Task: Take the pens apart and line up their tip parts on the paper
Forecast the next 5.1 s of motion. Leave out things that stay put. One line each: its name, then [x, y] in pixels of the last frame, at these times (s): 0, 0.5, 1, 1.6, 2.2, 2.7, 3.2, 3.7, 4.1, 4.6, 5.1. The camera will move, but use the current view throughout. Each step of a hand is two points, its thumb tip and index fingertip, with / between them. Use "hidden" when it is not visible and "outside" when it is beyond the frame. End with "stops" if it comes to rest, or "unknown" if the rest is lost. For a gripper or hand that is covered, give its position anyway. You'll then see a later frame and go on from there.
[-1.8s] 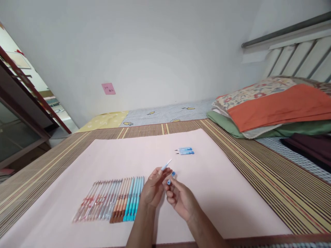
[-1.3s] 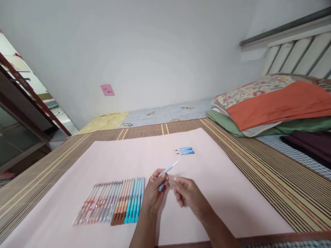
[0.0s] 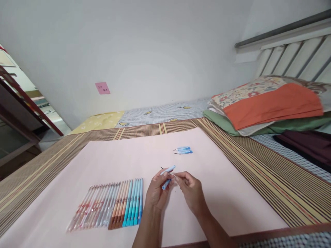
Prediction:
light blue pen tip barrel: [170, 169] [181, 174] [188, 157] [186, 155] stops
white pen refill with dark tip: [170, 174] [177, 180] [166, 174] [168, 174] [169, 174] [169, 175] [170, 172] [185, 158] stops
blue pen rear barrel: [166, 185] [169, 188] [158, 182] [158, 182] [160, 182] [160, 182] [163, 182] [161, 180] stops
left hand: [168, 171]/[170, 168] [174, 172]/[175, 172] [159, 167]/[161, 167] [158, 168]/[161, 167] [160, 168]/[162, 168] [160, 168]/[163, 168] [162, 168]/[164, 168] [159, 169]/[160, 171] stops
right hand: [175, 176]/[174, 177] [183, 175]/[181, 173] [194, 157]/[191, 156] [192, 155]/[190, 155] [191, 153]/[189, 155] [192, 154]/[190, 155] [168, 175]/[170, 178] [191, 158]/[188, 159] [190, 156]/[190, 159] [190, 155]/[191, 158] [199, 156]/[197, 155]

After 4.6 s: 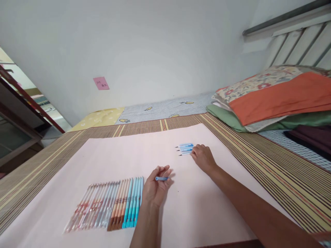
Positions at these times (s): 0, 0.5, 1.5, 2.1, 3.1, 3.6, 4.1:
blue pen rear barrel: [161, 178] [162, 179] [163, 176] [171, 174] [188, 155] stops
left hand: [160, 167]/[162, 168] [161, 167]/[162, 169] [160, 166]/[164, 167] [161, 164]/[169, 168] [161, 168]/[165, 169] stops
right hand: [192, 152]/[193, 155] [203, 153]/[200, 152] [185, 164]/[182, 161] [173, 177]/[171, 178] [194, 153]/[192, 157] stops

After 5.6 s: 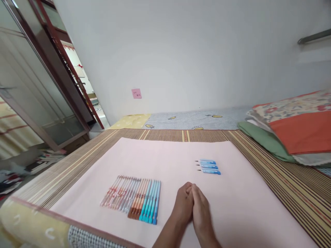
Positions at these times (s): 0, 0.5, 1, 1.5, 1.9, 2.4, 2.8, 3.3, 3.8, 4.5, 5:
light blue pen tip barrel: [158, 191] [158, 191] [158, 191] [158, 191] [162, 188] [165, 187] [167, 187] [169, 186] stops
blue pen rear barrel: [156, 214] [156, 214] [156, 214] [156, 214] [156, 217] [158, 217] [160, 217] [163, 217] stops
left hand: [197, 187]/[197, 195] [199, 192]/[199, 195] [188, 210]/[187, 213] [156, 190]/[158, 192] [159, 192]/[158, 193] [164, 190]/[163, 187] [164, 189]/[165, 186] [164, 187]/[165, 184] [190, 170]/[190, 159] [205, 171]/[194, 158] [202, 171]/[193, 160]
right hand: [194, 183]/[188, 194] [195, 182]/[191, 193] [227, 174]/[221, 178] [236, 173]/[230, 178] [196, 183]/[196, 186] [193, 185]/[193, 189] [192, 185]/[191, 190] [191, 186]/[190, 190] [195, 190]/[193, 191] [191, 189]/[191, 192] [190, 189]/[193, 194]

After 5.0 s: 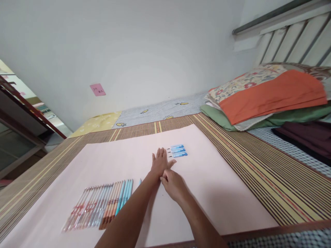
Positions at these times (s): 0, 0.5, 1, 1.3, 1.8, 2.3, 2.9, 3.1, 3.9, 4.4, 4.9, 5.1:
light blue pen tip barrel: [141, 181] [141, 181] [141, 181] [141, 181] [141, 181] [140, 187] [141, 179] [143, 180] [152, 182] [154, 183] stops
blue pen rear barrel: [136, 218] [136, 218] [136, 218] [136, 218] [136, 218] [148, 199] [162, 177] [162, 171] [169, 168] [167, 167] [172, 166] [173, 165]
left hand: [174, 158]/[167, 150] [173, 160]/[167, 152] [172, 160]/[168, 152] [170, 159]/[166, 151] [127, 182]/[130, 181] [142, 190]/[141, 185] [149, 179]/[148, 176] [152, 180]/[151, 176] [160, 180]/[160, 180] [155, 178]/[162, 183] [161, 180]/[161, 181] [153, 173]/[162, 185]
right hand: [163, 178]/[165, 182] [163, 180]/[165, 184] [163, 180]/[166, 184] [163, 180]/[165, 184] [164, 180]/[166, 184] [163, 180]/[165, 184] [159, 175]/[161, 175] [165, 169]/[163, 169] [162, 171]/[164, 173] [163, 171]/[163, 173] [166, 168]/[168, 172] [167, 168]/[168, 173]

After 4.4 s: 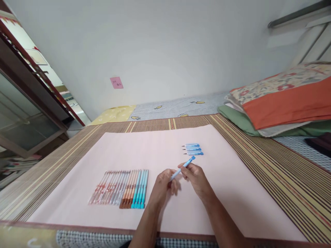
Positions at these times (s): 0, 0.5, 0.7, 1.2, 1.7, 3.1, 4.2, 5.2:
light blue pen tip barrel: [175, 174] [176, 173] [175, 172] [178, 170] [169, 165] [178, 169] [196, 159] [195, 156]
blue pen rear barrel: [189, 162] [192, 161] [193, 161] [198, 161] [179, 172] [174, 186] [171, 182] [173, 183]
white pen refill with dark tip: hidden hidden hidden [185, 166] [171, 160] [204, 165] [205, 157] [202, 155]
left hand: [173, 170]/[177, 176] [178, 173]/[177, 174] [171, 166]/[178, 179] [177, 172]/[174, 176] [166, 167]/[170, 170] [176, 171]/[176, 171] [175, 168]/[176, 166] [177, 168]/[178, 167]
right hand: [180, 165]/[179, 167] [183, 163]/[183, 167] [184, 163]/[184, 168] [192, 160]/[188, 161] [177, 168]/[175, 175] [215, 158]/[211, 160] [205, 159]/[201, 159] [203, 156]/[200, 156]

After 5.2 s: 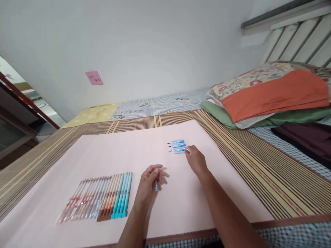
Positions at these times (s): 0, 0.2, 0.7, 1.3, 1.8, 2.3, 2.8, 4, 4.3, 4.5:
white pen refill with dark tip: [187, 151] [187, 151] [189, 153] [182, 153] stops
right hand: [188, 152]/[185, 152] [188, 152]/[185, 152] [191, 154]/[188, 155] [187, 150]/[184, 152] [188, 156]/[186, 155] [191, 155]/[190, 154] [190, 155]/[189, 153] [195, 157]/[190, 152] stops

